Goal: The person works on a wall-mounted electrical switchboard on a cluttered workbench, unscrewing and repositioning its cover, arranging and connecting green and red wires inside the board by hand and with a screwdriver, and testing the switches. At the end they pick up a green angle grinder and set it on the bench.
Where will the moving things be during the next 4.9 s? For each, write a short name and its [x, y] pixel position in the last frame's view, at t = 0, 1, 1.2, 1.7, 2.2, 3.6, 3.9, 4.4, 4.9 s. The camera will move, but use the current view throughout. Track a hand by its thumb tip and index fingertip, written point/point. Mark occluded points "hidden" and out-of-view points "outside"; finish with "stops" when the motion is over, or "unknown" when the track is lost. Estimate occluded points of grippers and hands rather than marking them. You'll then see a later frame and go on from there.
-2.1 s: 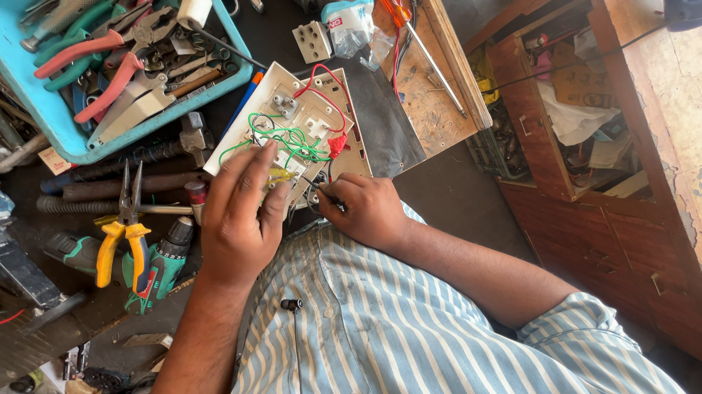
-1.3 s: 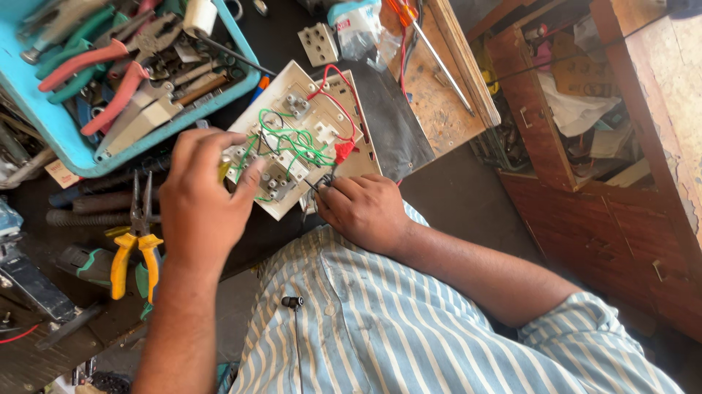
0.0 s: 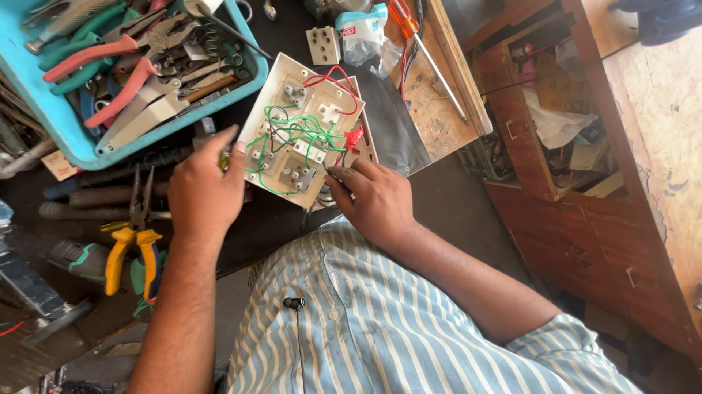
small yellow screwdriver: [224, 161] [230, 148] [231, 150] [171, 132] [286, 175] [295, 180] [278, 171] [293, 182] [307, 166]
left hand: [241, 141]/[234, 124] [243, 141]/[244, 109] [242, 144]/[245, 111] [210, 123]/[183, 82] [303, 172]/[290, 158] [306, 174]/[313, 156] [321, 174]/[313, 142] [330, 182]/[347, 165] [325, 191]/[327, 168]
right hand: [329, 184]/[332, 173] [343, 172]/[325, 158] [333, 165]/[321, 151] [324, 175]/[314, 158] [325, 178]/[322, 167] [327, 180]/[320, 168] [330, 180]/[319, 168] [333, 185]/[327, 175] [334, 187]/[331, 178]

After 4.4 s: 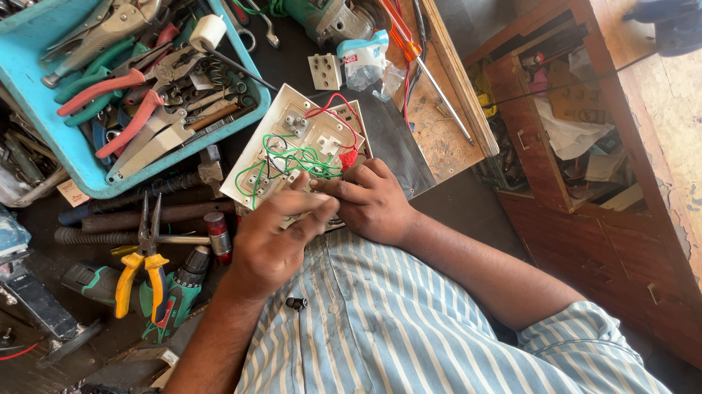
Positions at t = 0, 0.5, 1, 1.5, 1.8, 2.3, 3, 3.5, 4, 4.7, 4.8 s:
cream switchboard cover with wiring: [294, 161] [293, 160] [292, 161] [293, 161] [292, 162] [293, 159] [294, 157] [294, 160] [297, 168] [293, 174] [295, 176]
small yellow screwdriver: [291, 218] [305, 202] [287, 207] [292, 209] hidden hidden hidden hidden hidden hidden hidden
left hand: [329, 215]/[344, 203] [323, 225]/[324, 205] [330, 204]/[326, 183] [332, 215]/[333, 194] [306, 210]/[322, 188] [324, 215]/[341, 197] [305, 205]/[305, 208] [334, 217]/[326, 215] [301, 201]/[319, 204] [306, 208]/[326, 211] [268, 200]/[283, 190]
right hand: [335, 212]/[328, 203] [336, 213]/[332, 205] [334, 213]/[329, 202] [327, 209]/[321, 200] [323, 207]/[320, 197] [325, 205]/[317, 194] [335, 208]/[325, 201] [332, 213]/[327, 204] [319, 214]/[309, 203] [320, 218]/[310, 207] [316, 216]/[313, 208]

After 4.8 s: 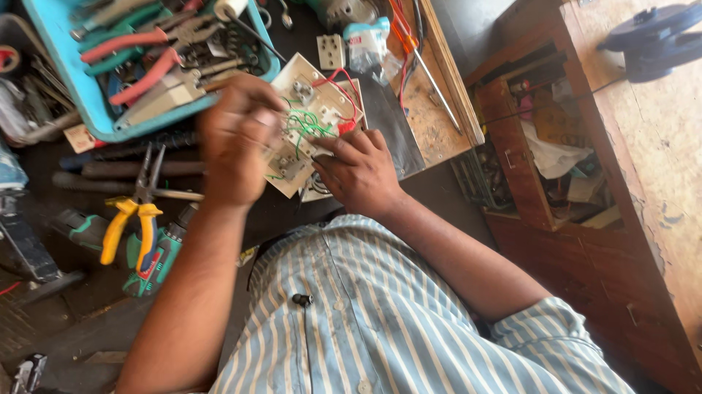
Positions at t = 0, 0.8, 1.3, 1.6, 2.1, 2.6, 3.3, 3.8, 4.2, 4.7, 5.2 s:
cream switchboard cover with wiring: [296, 126] [278, 129] [275, 134] [262, 141] [271, 132] [285, 126] [285, 123] [283, 123] [283, 122] [282, 122] [270, 116]
small yellow screwdriver: hidden hidden hidden hidden hidden hidden hidden [239, 149] [245, 153] [257, 155] [252, 153]
black wire: [319, 183] [309, 185] [298, 192] [283, 196] [302, 185] [311, 177] stops
left hand: [276, 102]/[288, 104] [178, 164]/[176, 141] [297, 223]/[294, 211] [264, 212]/[260, 200] [265, 184]/[257, 190] [266, 174]/[259, 175] [273, 171]/[267, 172] [256, 151]/[247, 122] [264, 153]/[260, 129] [259, 163]/[279, 125] [283, 171]/[271, 127]
right hand: [312, 165]/[310, 156] [328, 184]/[323, 174] [316, 207]/[292, 194] [287, 201]/[291, 184] [311, 152]/[317, 109] [340, 137]/[353, 99] [349, 131]/[353, 100] [352, 125]/[354, 97] [354, 125]/[353, 100] [354, 124]/[354, 101] [348, 126]/[350, 96]

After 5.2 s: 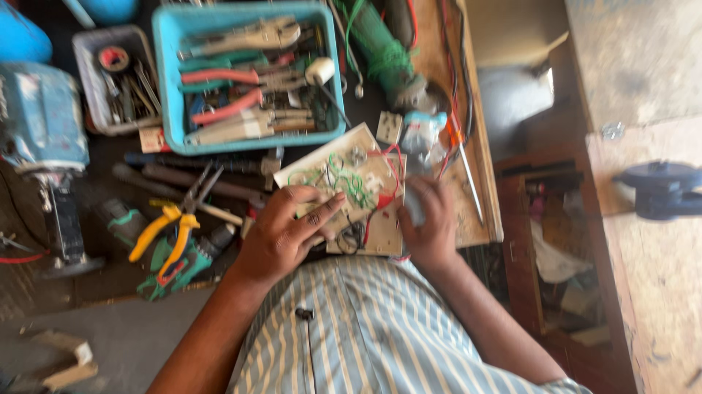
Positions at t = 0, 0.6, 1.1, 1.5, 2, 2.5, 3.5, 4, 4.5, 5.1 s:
small yellow screwdriver: [313, 208] [316, 212] [319, 213] [328, 214] [328, 206] [330, 204] [341, 204] [358, 191] [405, 306] [387, 249]
left hand: [330, 227]/[340, 195] [313, 222]/[324, 205] [314, 219]/[323, 207] [313, 221]/[332, 202] [314, 235]/[306, 218] [307, 221]/[300, 219] [312, 215]/[302, 214] [309, 225]/[298, 223] [330, 256]/[331, 249] [342, 276]/[341, 269]
right hand: [394, 201]/[404, 178] [318, 227]/[315, 208] [317, 226]/[321, 211] [318, 220]/[327, 206] [318, 221]/[315, 185] [321, 219]/[321, 190] [325, 218]/[331, 195] [344, 202]/[359, 173] [351, 276]/[370, 269] [371, 268]/[378, 282]

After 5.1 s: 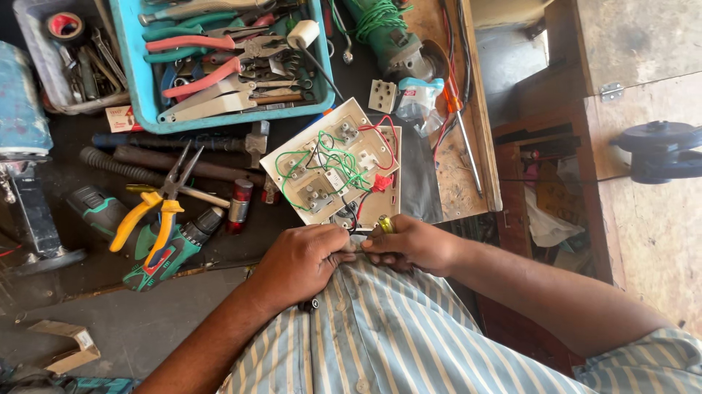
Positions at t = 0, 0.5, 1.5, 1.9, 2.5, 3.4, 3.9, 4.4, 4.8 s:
small yellow screwdriver: [385, 225] [385, 259] [359, 247] [337, 282] [386, 216] [331, 180] [363, 190] [402, 179] [404, 180]
black wire: [351, 222] [350, 222] [343, 212] [337, 215] [326, 221] [325, 221] [324, 221] [326, 222] [330, 221]
left hand: [340, 256]/[338, 250] [336, 242]/[333, 233] [349, 232]/[351, 218] [330, 246]/[336, 231] [280, 229]/[291, 218] [287, 208]/[276, 210] [288, 202]/[279, 202] [291, 198]/[285, 198] [299, 196]/[294, 194]
right hand: [369, 246]/[376, 260] [368, 251]/[357, 231] [350, 248]/[348, 233] [334, 258]/[320, 247] [356, 216]/[357, 224] [328, 192]/[343, 166] [355, 193]/[365, 164] [380, 168]/[390, 153] [377, 164]/[384, 149]

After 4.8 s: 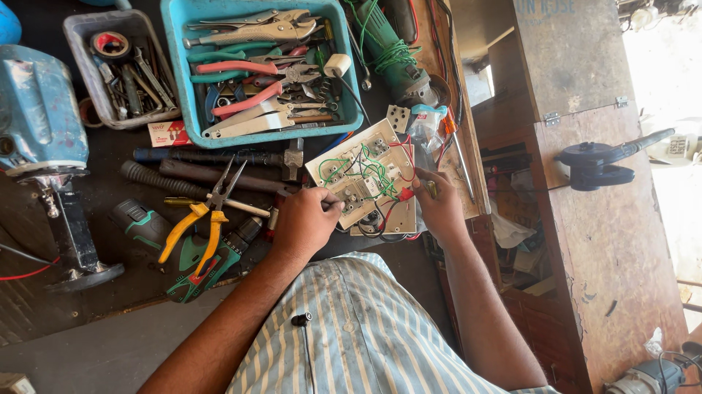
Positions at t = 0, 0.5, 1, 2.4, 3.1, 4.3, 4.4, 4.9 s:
small yellow screwdriver: [431, 187] [431, 188] [439, 189] [439, 181] [441, 176] [441, 175] [442, 175] [407, 188]
black wire: [372, 223] [374, 220] [382, 222] [385, 220] [387, 220] [394, 220] [392, 223] [393, 230]
left hand: [346, 202]/[339, 201] [353, 195]/[343, 194] [361, 206]/[355, 198] [358, 204]/[355, 199] [354, 193]/[354, 196] [370, 195]/[369, 199] [368, 196]/[366, 201] [367, 209]/[361, 202]
right hand: [410, 174]/[411, 162] [413, 175]/[416, 162] [424, 178]/[424, 164] [423, 177]/[425, 174] [422, 169]/[424, 164] [421, 169]/[424, 163] [420, 169]/[423, 163] [410, 194]/[408, 178]

